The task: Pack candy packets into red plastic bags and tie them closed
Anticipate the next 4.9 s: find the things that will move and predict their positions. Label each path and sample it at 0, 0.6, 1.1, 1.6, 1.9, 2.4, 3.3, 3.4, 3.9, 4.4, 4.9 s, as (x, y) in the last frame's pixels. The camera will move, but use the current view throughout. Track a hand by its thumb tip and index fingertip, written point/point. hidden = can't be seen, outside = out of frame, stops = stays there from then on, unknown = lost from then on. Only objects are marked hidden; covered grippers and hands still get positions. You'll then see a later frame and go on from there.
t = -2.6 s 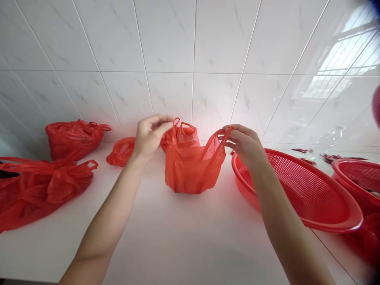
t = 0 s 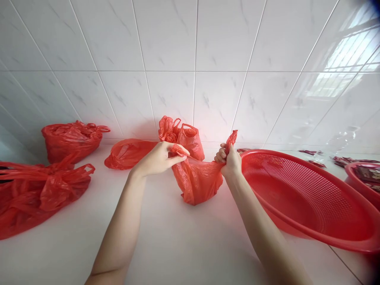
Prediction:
red plastic bag with candy: (199, 180) (196, 174) (189, 168) (196, 173) (195, 163) (198, 176) (200, 181) (200, 181) (200, 182) (195, 182) (190, 183)
left hand: (188, 158)/(190, 157) (180, 143)/(167, 150) (174, 138)/(169, 150) (183, 181)/(186, 172) (184, 163)/(184, 163) unknown
right hand: (227, 140)/(223, 147) (200, 157)/(204, 143) (202, 155)/(199, 155) (202, 155)/(201, 156) (209, 152)/(209, 154) (204, 149)/(205, 157) (201, 169)/(208, 171) (201, 170)/(207, 169) (200, 163)/(197, 162) (198, 160)/(196, 157) (195, 158)/(201, 161)

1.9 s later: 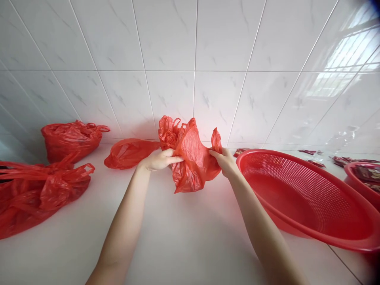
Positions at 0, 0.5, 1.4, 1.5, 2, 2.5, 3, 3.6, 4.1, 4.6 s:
red plastic bag with candy: (195, 162) (197, 176) (200, 181) (200, 181) (201, 181) (196, 182) (191, 183) (193, 185) (191, 175) (199, 201)
right hand: (209, 151)/(209, 154) (203, 148)/(204, 157) (201, 169)/(208, 170) (201, 169)/(207, 169) (200, 163)/(197, 162) (198, 159)/(195, 156) (195, 157)/(200, 160) (211, 170)/(219, 175) (205, 155)/(210, 164) (196, 175)/(197, 164)

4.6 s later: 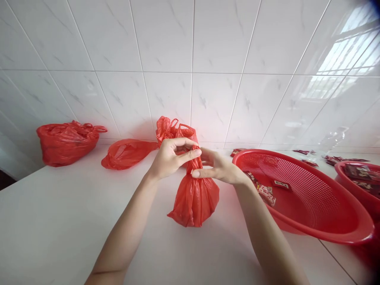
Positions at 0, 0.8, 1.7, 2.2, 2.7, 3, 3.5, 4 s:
red plastic bag with candy: (195, 198) (191, 184) (188, 176) (74, 195) outside stops
red plastic bag: (164, 127) (164, 127) (164, 127) (164, 127) (164, 127) (164, 126) (177, 115) (185, 116)
left hand: (202, 153)/(200, 151) (180, 135)/(177, 133) (168, 146)/(170, 147) unknown
right hand: (192, 174)/(193, 164) (187, 163)/(189, 171) (197, 162)/(195, 153) (213, 159)/(208, 158) (206, 170)/(201, 168) (204, 173)/(200, 170) (195, 179)/(188, 161) (183, 169)/(177, 149)

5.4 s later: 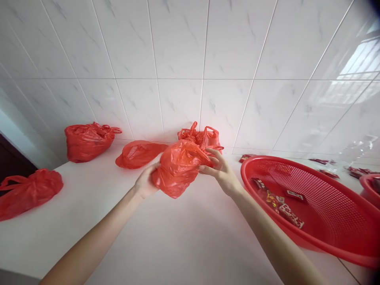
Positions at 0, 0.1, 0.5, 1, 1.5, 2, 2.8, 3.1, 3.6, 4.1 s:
red plastic bag: (178, 168) (186, 179) (196, 192) (192, 205) (193, 216) (206, 202) (201, 206) (203, 199) (204, 201) (205, 198)
left hand: (165, 164)/(168, 163) (173, 183)/(177, 179) (197, 179)/(198, 161) (168, 161)/(163, 164) (173, 161)/(166, 165) (196, 205)/(189, 217) (185, 220)/(190, 205) (188, 215)/(183, 208) (183, 218)/(175, 214) (189, 212)/(186, 210)
right hand: (201, 166)/(203, 150) (206, 167)/(208, 156) (208, 174)/(208, 162) (222, 190)/(221, 189) (209, 206)/(210, 218) (211, 210)/(206, 215) (214, 220)/(211, 232) (221, 213)/(226, 223) (227, 220)/(226, 208) (213, 218)/(214, 201)

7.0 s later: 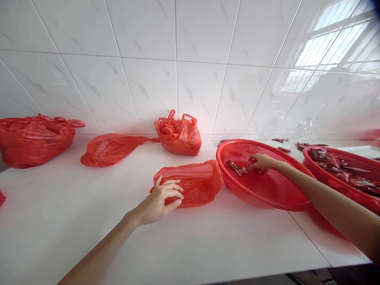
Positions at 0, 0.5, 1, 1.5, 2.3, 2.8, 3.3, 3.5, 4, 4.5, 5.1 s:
red plastic bag: (190, 184) (189, 184) (188, 185) (188, 184) (184, 191) (187, 189) stops
handful of candy packets: (247, 167) (237, 167) (235, 168) (237, 156) (181, 187) (183, 185) (186, 186) stops
left hand: (181, 202)/(183, 204) (179, 202)/(183, 204) (179, 202)/(183, 204) (177, 199)/(182, 201) (170, 201)/(170, 180) (167, 191)/(171, 171) (182, 193)/(186, 190) (180, 189)/(184, 187) (176, 185)/(180, 179) (186, 191)/(189, 182) (182, 183)/(183, 190)
right hand: (246, 169)/(250, 166) (228, 176)/(230, 161) (237, 176)/(233, 171) (233, 160)/(236, 161) (181, 186)/(186, 186) (191, 185)/(186, 175) (194, 188)/(188, 184) (195, 186)/(193, 184) (198, 175)/(198, 176) (193, 177)/(193, 182) (192, 179)/(191, 184)

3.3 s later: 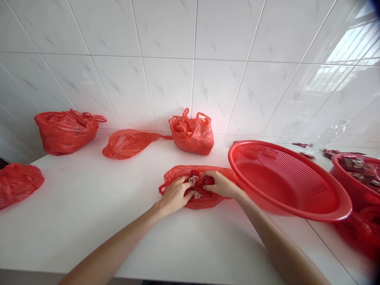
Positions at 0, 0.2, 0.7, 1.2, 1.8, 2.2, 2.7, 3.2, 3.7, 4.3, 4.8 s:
left hand: (193, 191)/(197, 188) (192, 186)/(195, 184) (188, 182)/(192, 176) (197, 189)/(201, 180) (195, 181)/(194, 187) (191, 177)/(191, 183) (198, 186)/(201, 191) (196, 185)/(200, 188) (193, 182)/(192, 189) (194, 182)/(197, 183) (194, 184)/(194, 173)
right hand: (206, 187)/(199, 182) (206, 184)/(204, 183) (211, 174)/(210, 175) (206, 176)/(205, 180) (205, 177)/(203, 182) (205, 183)/(200, 177) (209, 170)/(207, 178) (208, 173)/(204, 176) (212, 169)/(211, 174) (204, 176)/(200, 176) (202, 183)/(201, 174)

